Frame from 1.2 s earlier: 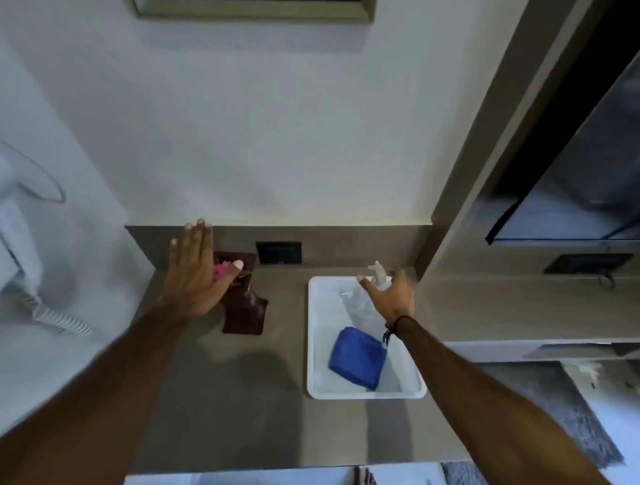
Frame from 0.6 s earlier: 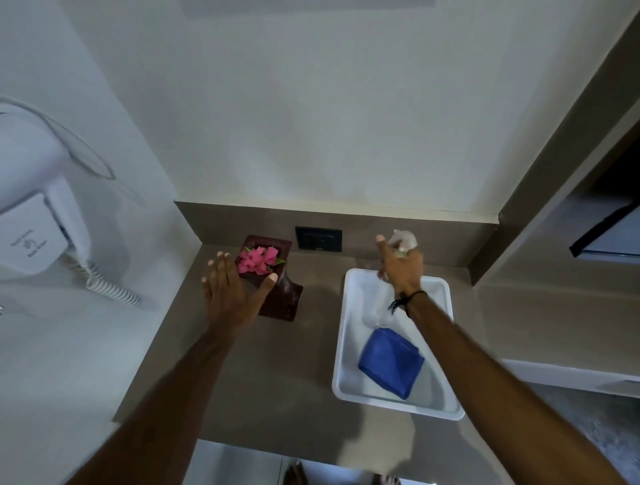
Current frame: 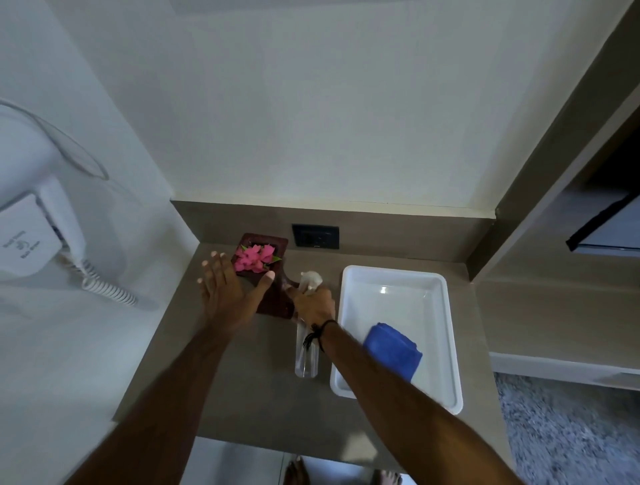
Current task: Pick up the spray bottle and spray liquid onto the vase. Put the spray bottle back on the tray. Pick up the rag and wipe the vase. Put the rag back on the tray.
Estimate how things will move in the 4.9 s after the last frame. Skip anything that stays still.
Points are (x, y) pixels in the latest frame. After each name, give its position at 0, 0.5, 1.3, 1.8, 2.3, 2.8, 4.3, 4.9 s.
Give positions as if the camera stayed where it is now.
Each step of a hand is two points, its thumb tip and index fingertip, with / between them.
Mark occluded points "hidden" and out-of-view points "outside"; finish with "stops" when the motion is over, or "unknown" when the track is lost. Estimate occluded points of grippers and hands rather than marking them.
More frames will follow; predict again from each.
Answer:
clear spray bottle: (308, 326) (403, 291) (407, 288) stops
blue rag: (393, 354) (393, 354) (384, 359) (349, 307) (291, 277) (288, 285) (287, 283) (350, 321)
right hand: (285, 283)/(296, 297) (398, 264)/(395, 271) (377, 358)/(396, 339) (347, 294)/(356, 295) (278, 299)/(281, 293) (283, 295)/(283, 288) (284, 285)/(287, 281) (343, 310)/(354, 314)

